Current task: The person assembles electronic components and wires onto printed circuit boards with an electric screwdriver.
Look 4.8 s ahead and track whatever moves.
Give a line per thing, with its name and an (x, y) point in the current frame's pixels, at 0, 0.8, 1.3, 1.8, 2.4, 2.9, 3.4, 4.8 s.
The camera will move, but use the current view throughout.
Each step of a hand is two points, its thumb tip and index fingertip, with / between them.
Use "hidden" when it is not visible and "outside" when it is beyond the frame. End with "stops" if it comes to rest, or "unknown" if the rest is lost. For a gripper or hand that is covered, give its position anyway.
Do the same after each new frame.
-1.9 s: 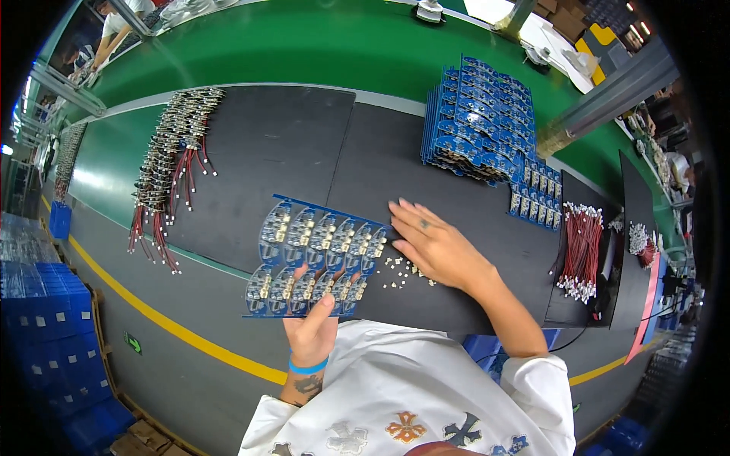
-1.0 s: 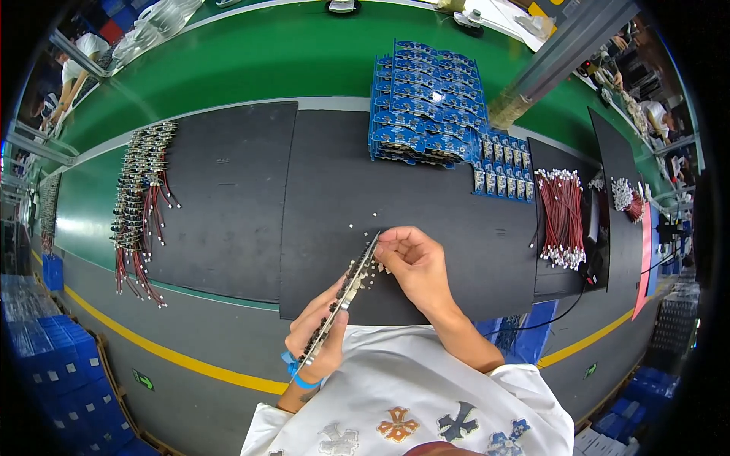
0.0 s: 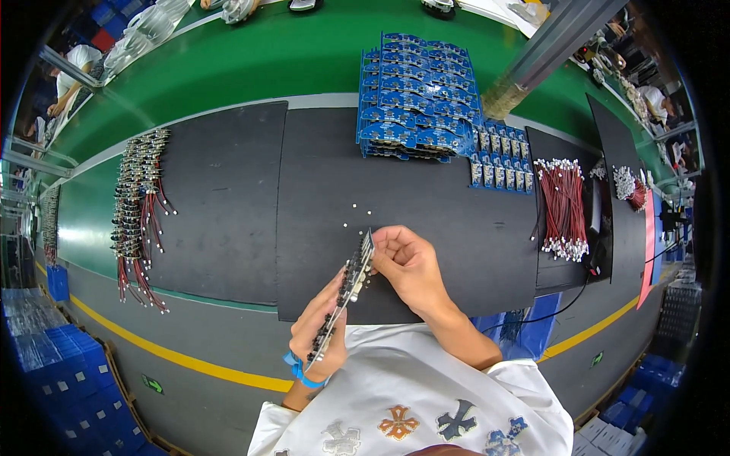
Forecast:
blue circuit board panel: (347, 291) (350, 290) (354, 286) (351, 284) (352, 284) (355, 282) stops
left hand: (344, 309)/(335, 296) (347, 305)/(338, 293) (348, 303)/(340, 290) (346, 300)/(339, 286) (347, 300)/(339, 286) (338, 306)/(343, 279) stops
right hand: (367, 254)/(370, 241) (369, 252)/(371, 232) (370, 248)/(373, 230) (371, 255)/(375, 230) (372, 249)/(375, 227) (376, 252)/(377, 231) (380, 247)/(381, 229) (396, 247)/(393, 234)

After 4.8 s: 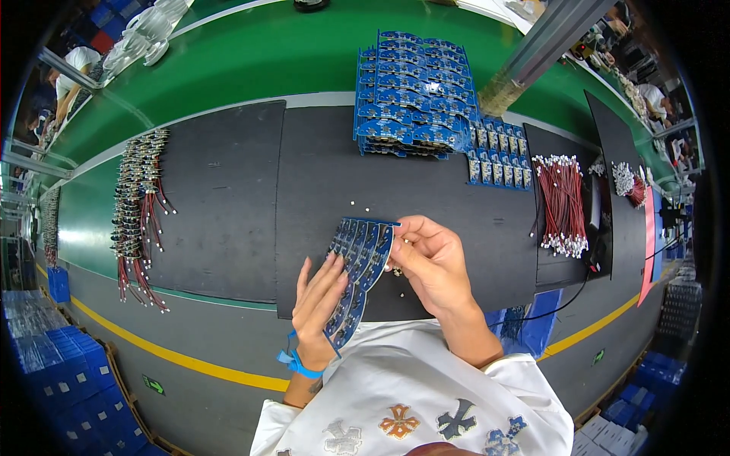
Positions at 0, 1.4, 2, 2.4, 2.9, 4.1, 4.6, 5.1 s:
blue circuit board panel: (356, 276) (342, 235) (370, 278) (390, 259) (394, 258) (415, 265) (508, 166) (496, 157)
left hand: (350, 300)/(345, 272) (311, 272)/(323, 248) (311, 266)/(343, 247) (335, 279)/(336, 235) (337, 283)/(340, 253) (320, 274)/(339, 254) (319, 268)/(330, 253) (318, 269)/(328, 254)
right hand: (394, 243)/(391, 230) (429, 226)/(430, 217) (451, 246)/(434, 244) (475, 262)/(459, 251) (481, 270)/(460, 263) (499, 279)/(484, 266) (551, 208)/(547, 200) (538, 187)/(532, 184)

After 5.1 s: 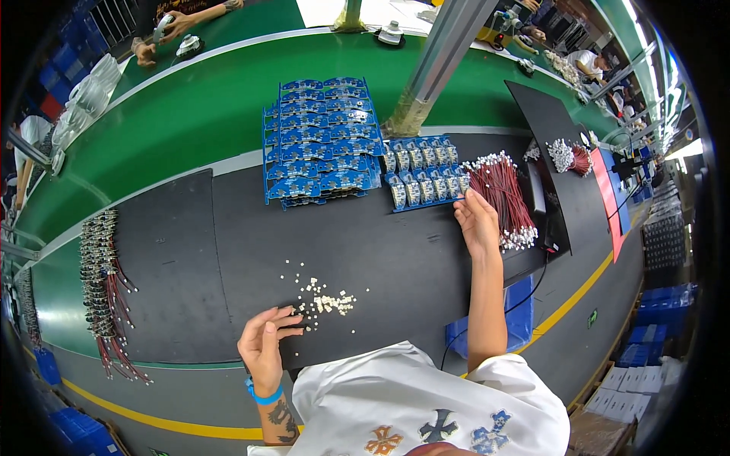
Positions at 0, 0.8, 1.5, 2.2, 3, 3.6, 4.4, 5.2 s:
blue circuit board panel: (323, 135) (323, 135) (319, 134) (301, 167) (295, 325) (289, 313) (304, 303) (263, 295)
left hand: (269, 323)/(275, 308) (269, 323)/(275, 306) (269, 320)/(275, 305) (314, 362)/(270, 308) (306, 348)/(297, 330) (298, 336)/(288, 321) (295, 329)/(282, 306) (279, 322)/(261, 305)
right hand: (471, 192)/(465, 190) (423, 209)/(440, 181) (383, 154)/(387, 147) (383, 246)/(377, 235) (320, 319)/(323, 317) (315, 313)/(316, 308) (301, 320)/(299, 316) (312, 316)/(311, 314)

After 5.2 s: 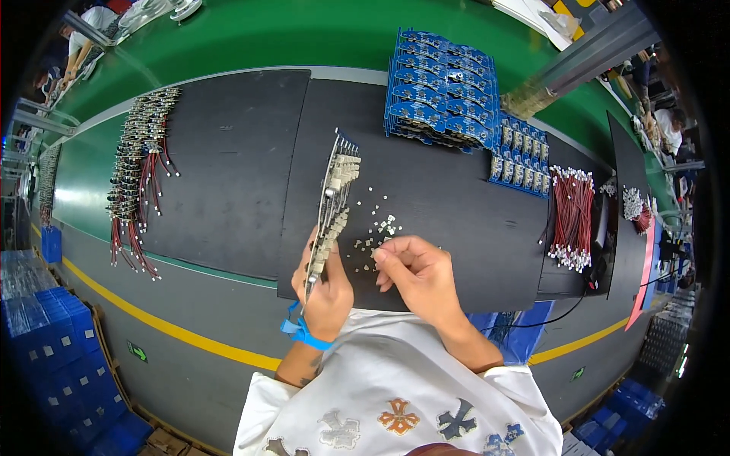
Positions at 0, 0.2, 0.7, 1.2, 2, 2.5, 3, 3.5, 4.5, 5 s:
blue circuit board panel: (331, 217) (362, 224) (388, 230) (407, 233) (347, 216) (375, 234) (367, 257) (310, 243) (348, 273) (348, 267)
left hand: (337, 251)/(326, 226) (348, 252)/(340, 226) (373, 257)/(349, 216) (385, 265)/(364, 220) (357, 264)/(342, 231) (362, 261)/(352, 236) (360, 289)/(347, 254) (296, 265)/(275, 252) (350, 266)/(338, 256) (355, 268)/(345, 254)
right hand: (380, 256)/(377, 253) (379, 251)/(378, 243) (377, 267)/(371, 261) (395, 269)/(386, 264) (379, 287)/(371, 284) (374, 281)/(372, 271) (347, 310)/(348, 309) (377, 259)/(376, 250) (390, 240)/(391, 250) (383, 235)/(379, 234)

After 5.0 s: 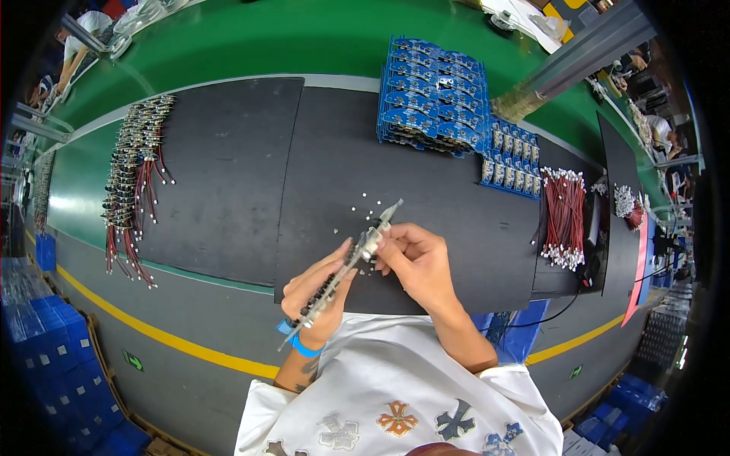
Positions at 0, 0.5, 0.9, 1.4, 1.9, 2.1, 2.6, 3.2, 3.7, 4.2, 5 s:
blue circuit board panel: (344, 271) (308, 253) (358, 270) (336, 259) (296, 247) (342, 259) (301, 244) (359, 264) (363, 268) (364, 264) (339, 241)
left hand: (352, 272)/(342, 259) (330, 263)/(318, 254) (348, 268)/(342, 257) (334, 264)/(327, 255) (309, 257)/(295, 252) (338, 267)/(328, 253) (306, 255)/(294, 245) (345, 277)/(337, 252) (343, 271)/(334, 248) (360, 284)/(348, 258) (279, 250)/(310, 231)
right hand: (378, 239)/(375, 239) (380, 241)/(377, 243) (376, 240)/(370, 238) (380, 240)/(378, 235) (376, 248)/(373, 245) (382, 244)/(377, 239) (386, 246)/(381, 246) (406, 241)/(392, 244) (410, 252)/(397, 251) (400, 250)/(392, 255) (420, 253)/(409, 252)

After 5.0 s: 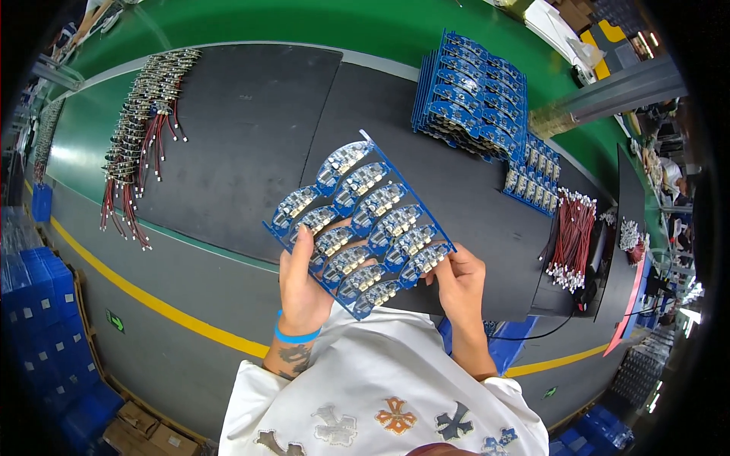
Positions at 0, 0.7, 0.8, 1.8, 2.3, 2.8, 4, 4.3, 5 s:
blue circuit board panel: (358, 226) (368, 249) (366, 249) (380, 254) (376, 247) (379, 245) (388, 240) (396, 238) (395, 232)
left hand: (295, 227)/(331, 212) (362, 287)/(337, 255) (371, 294)/(347, 257) (373, 283)/(366, 252) (370, 277)/(371, 249) (373, 273)/(370, 244) (374, 262)/(384, 234) (380, 257)/(384, 231) (373, 253)/(378, 226)
right hand: (436, 250)/(425, 248) (403, 263)/(417, 250) (406, 261)/(415, 250) (401, 251)/(402, 241) (398, 240)/(406, 226) (391, 248)/(400, 232) (392, 242)/(397, 228) (392, 242)/(397, 228) (392, 246)/(401, 223)

